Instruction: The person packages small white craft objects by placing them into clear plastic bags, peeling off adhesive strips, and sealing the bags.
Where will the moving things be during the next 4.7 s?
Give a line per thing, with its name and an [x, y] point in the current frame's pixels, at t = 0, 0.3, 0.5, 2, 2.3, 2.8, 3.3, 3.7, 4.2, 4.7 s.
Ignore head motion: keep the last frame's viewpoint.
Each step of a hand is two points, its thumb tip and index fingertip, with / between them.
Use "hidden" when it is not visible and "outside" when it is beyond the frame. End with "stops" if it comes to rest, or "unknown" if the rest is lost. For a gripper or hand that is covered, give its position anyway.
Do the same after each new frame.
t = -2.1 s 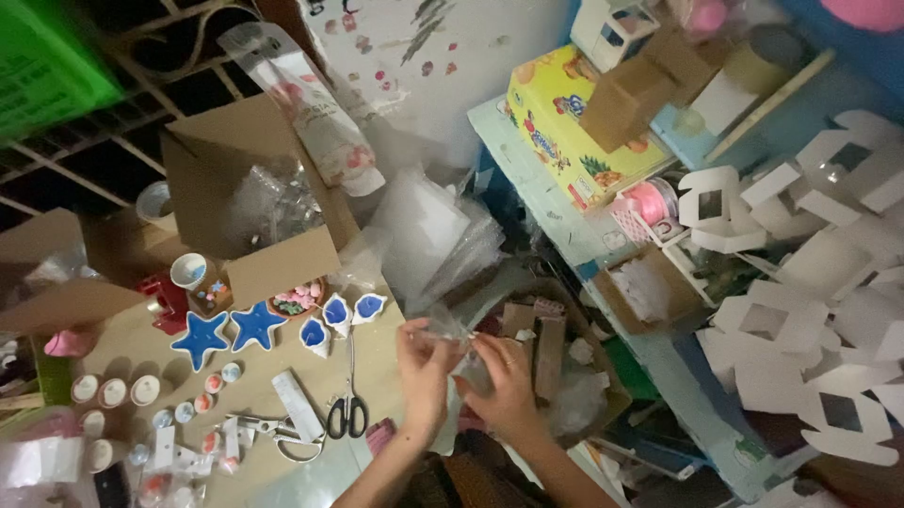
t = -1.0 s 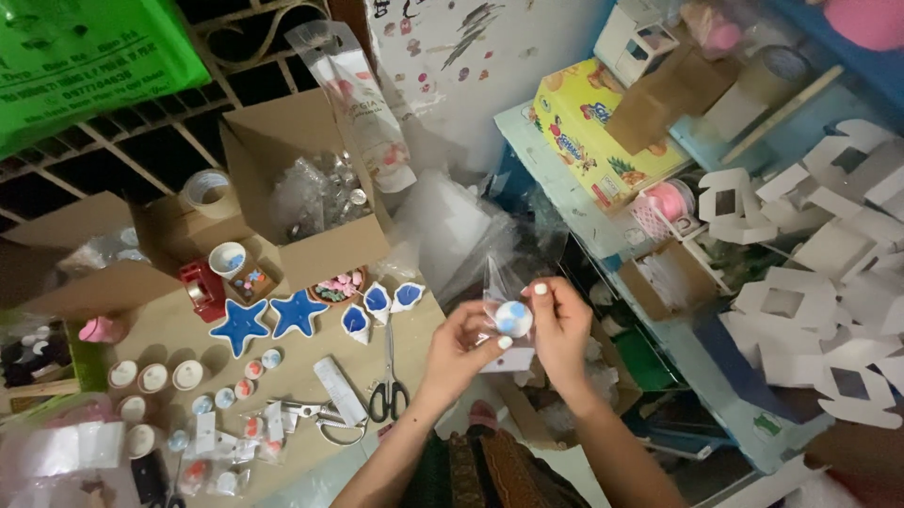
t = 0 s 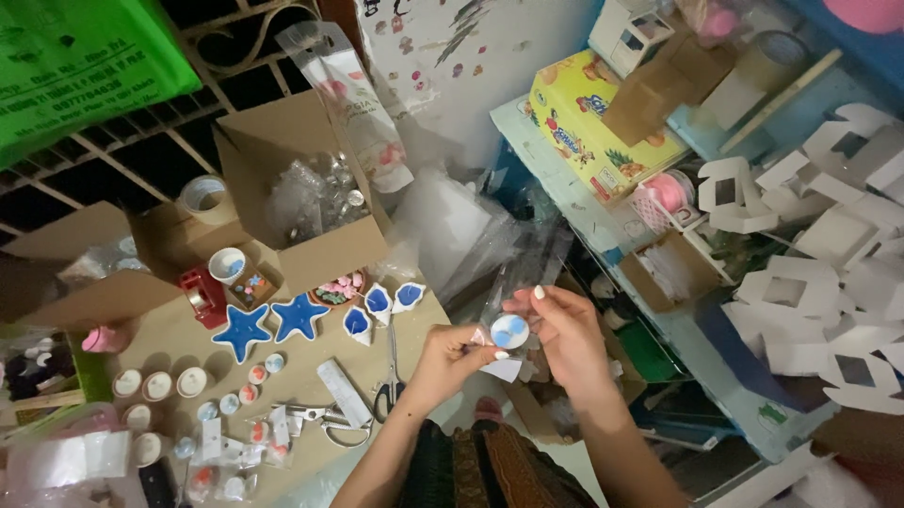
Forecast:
clear header bag containing a blue-white candle: [508, 334] [498, 309] [494, 328] [508, 340] [505, 344] [503, 343] stops
left hand: [500, 353]/[501, 347] [479, 327]/[486, 342] [467, 311]/[499, 329] [510, 392]/[520, 330] [503, 396]/[520, 335] [494, 377]/[518, 333] [502, 390]/[517, 327] [491, 389]/[511, 326] [496, 392]/[511, 326] [500, 365]/[510, 331]
right hand: [541, 293]/[522, 295] [523, 303]/[518, 297] [505, 356]/[502, 353] [535, 393]/[530, 382] [539, 391]/[530, 350] [543, 378]/[538, 372] [545, 419]/[542, 407] [573, 426]/[556, 403] [536, 412]/[534, 401] [529, 340]/[527, 330]

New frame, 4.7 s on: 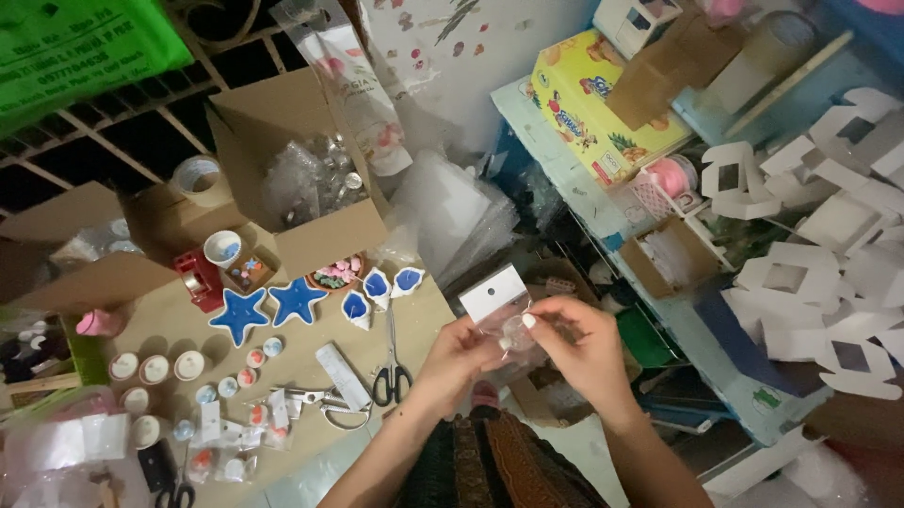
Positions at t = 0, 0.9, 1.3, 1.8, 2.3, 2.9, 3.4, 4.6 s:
clear header bag containing a blue-white candle: [506, 319] [517, 324] [516, 323] [484, 344] [336, 394] outside hidden outside
left hand: [502, 347]/[512, 313] [483, 331]/[507, 338] [474, 333]/[509, 341] [470, 337]/[505, 344] [462, 353]/[482, 357] [401, 382]/[415, 396] [326, 456]/[364, 455] [149, 477]/[158, 472]
right hand: [532, 323]/[530, 313] [527, 324]/[533, 314] [529, 329]/[533, 322] [518, 333]/[526, 325] [486, 337]/[493, 329] [471, 359]/[469, 328] [397, 441]/[395, 436] [196, 448]/[202, 440]

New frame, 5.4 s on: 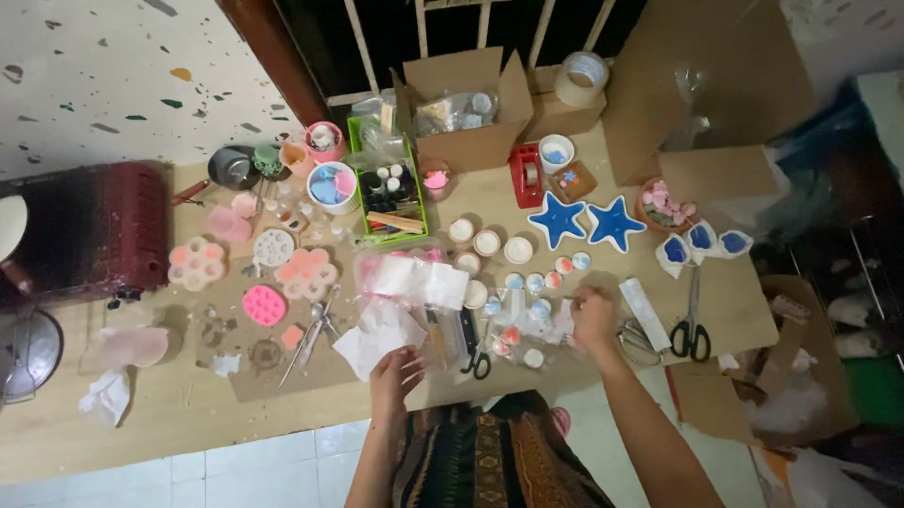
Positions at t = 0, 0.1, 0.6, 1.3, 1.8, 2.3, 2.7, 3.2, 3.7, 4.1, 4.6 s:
clear header bag containing a blue-white candle: [562, 323] [587, 322] stops
round blue-white tealight candle: [581, 261] [581, 261] [581, 261] [581, 261] [579, 261] [552, 289] [532, 307] [536, 336] hidden hidden hidden
long white sticker strip: [644, 315] [644, 315] [637, 301] [524, 337] [500, 316] [501, 265] [536, 284] [524, 300] [548, 418] [560, 435] [553, 418]
left hand: [402, 353]/[413, 351] [389, 358]/[401, 353] [361, 354]/[370, 348] [507, 324]/[507, 309] [465, 316]/[459, 311] [472, 286]/[466, 292] [502, 323]/[497, 319] [513, 319]/[497, 308] [528, 386]/[520, 366] [455, 305]/[454, 283] [444, 292]/[443, 288]
right hand: [567, 302]/[570, 295] [565, 296]/[565, 292] [621, 301]/[649, 285] [530, 345]/[521, 329] [578, 270]/[584, 249] [554, 302]/[565, 278] [520, 319]/[540, 297] [530, 350]/[551, 328] [539, 396]/[524, 380] [558, 398]/[546, 395] [551, 386]/[538, 381]

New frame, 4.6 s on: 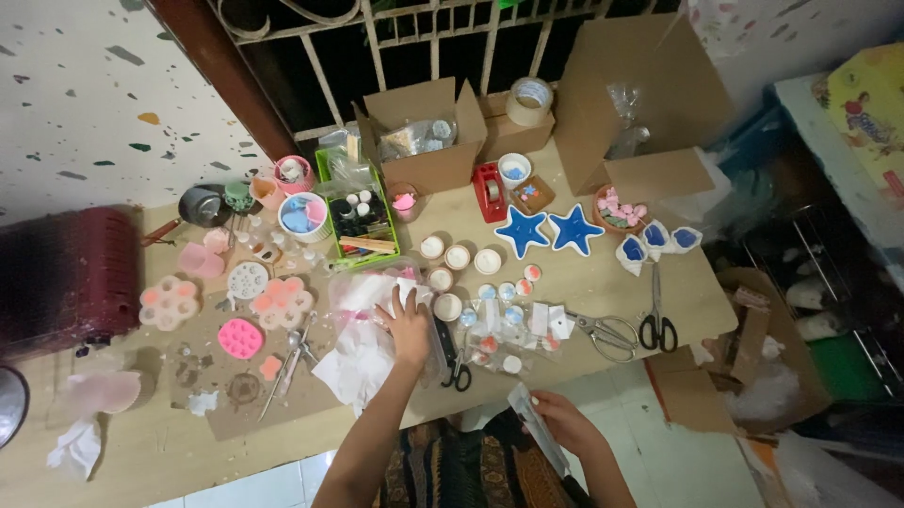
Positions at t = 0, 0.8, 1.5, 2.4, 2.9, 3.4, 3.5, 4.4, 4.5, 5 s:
round blue-white tealight candle: hidden hidden hidden [511, 344] [500, 345] [488, 345] stops
clear plastic bag with white header: [411, 299] [455, 325] [454, 307] [453, 308] [467, 324] [463, 328] [463, 328] [469, 331] [470, 332] [479, 341]
long white sticker strip: [538, 429] [545, 380] [509, 376] [517, 366] [517, 374] [518, 380] [519, 379] [506, 359] stops
left hand: [422, 315]/[420, 311] [446, 310]/[450, 309] [437, 274]/[446, 276] [465, 312]/[470, 312] [484, 330]/[483, 321] [472, 339]/[477, 328] [473, 340]/[477, 333] [500, 363]/[500, 353] [500, 362]/[501, 355] [495, 358]/[492, 353]
right hand: [534, 398]/[522, 395] [551, 350]/[532, 347] [507, 352]/[490, 335] [525, 350]/[519, 338] [503, 347]/[503, 333] [507, 375]/[506, 325] [511, 379]/[506, 331] [522, 368]/[513, 348] [523, 368]/[515, 353] [523, 373]/[520, 362]

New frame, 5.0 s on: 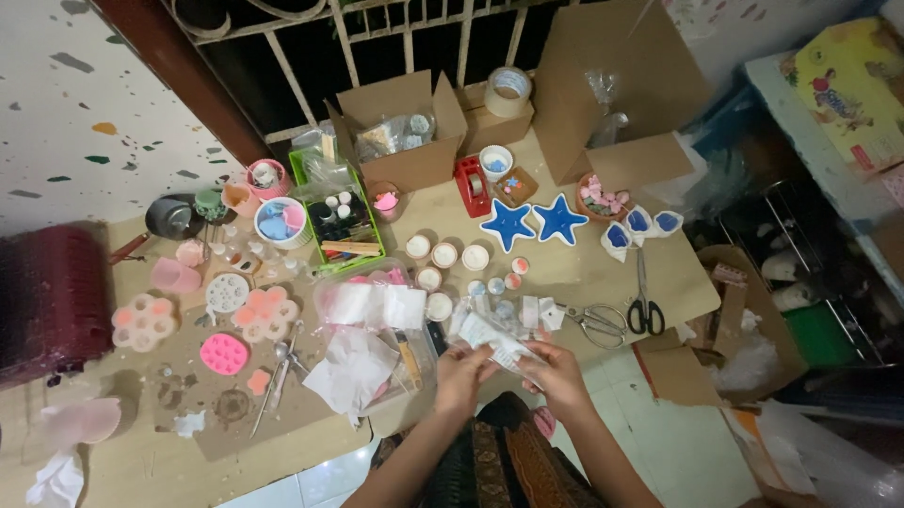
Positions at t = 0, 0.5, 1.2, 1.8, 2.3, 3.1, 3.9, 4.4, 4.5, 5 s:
round blue-white tealight candle: [476, 332] [483, 338] [490, 328] [468, 324] [477, 314] [576, 347] hidden hidden hidden hidden
clear plastic bag with white header: [472, 332] [479, 337] [486, 326] [465, 323] [472, 311] [572, 354] [836, 300] [789, 272] [772, 264] [751, 263]
long white sticker strip: [501, 347] [513, 349] [528, 337] [533, 340] [565, 273] stops
left hand: [489, 347]/[485, 342] [439, 323]/[451, 318] [482, 340]/[489, 338] [456, 335]/[457, 330] [461, 327]/[462, 325] [553, 321]/[551, 322] [817, 309]/[839, 285] [788, 267]/[787, 249] [775, 258]/[770, 249] [747, 257]/[733, 243]
right hand: [517, 360]/[514, 349] [530, 357]/[530, 353] [542, 340]/[540, 337] [560, 345]/[558, 341] [561, 326]/[562, 301] [606, 328]/[601, 319] [846, 295]/[855, 284] [816, 273]/[816, 275] [810, 286]/[811, 289] [827, 313]/[837, 324]

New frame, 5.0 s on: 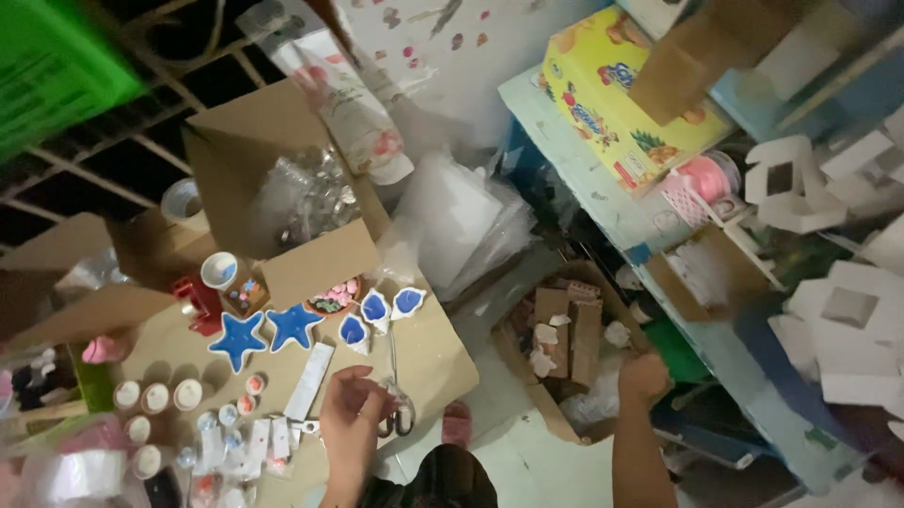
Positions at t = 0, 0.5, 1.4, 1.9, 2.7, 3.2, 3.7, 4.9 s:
round blue-white tealight candle: hidden hidden [361, 470] [376, 446] [413, 454] [432, 466] [428, 481] hidden
clear plastic bag with white header: [388, 395] [373, 393] [356, 462] [369, 437] [401, 437] [426, 444] [421, 455] [413, 458]
left hand: [378, 391]/[370, 374] [373, 395]/[374, 396] outside/[369, 422] [380, 501]/[383, 412] [422, 465]/[421, 420] [420, 444]/[440, 432] [392, 445]/[416, 425] [405, 462]/[419, 437]
right hand: [631, 349]/[643, 358] [407, 404]/[399, 375] [417, 495]/[398, 496] outside [421, 460]/[418, 454] [415, 456]/[415, 449] [417, 452]/[419, 444] [406, 465]/[408, 464]

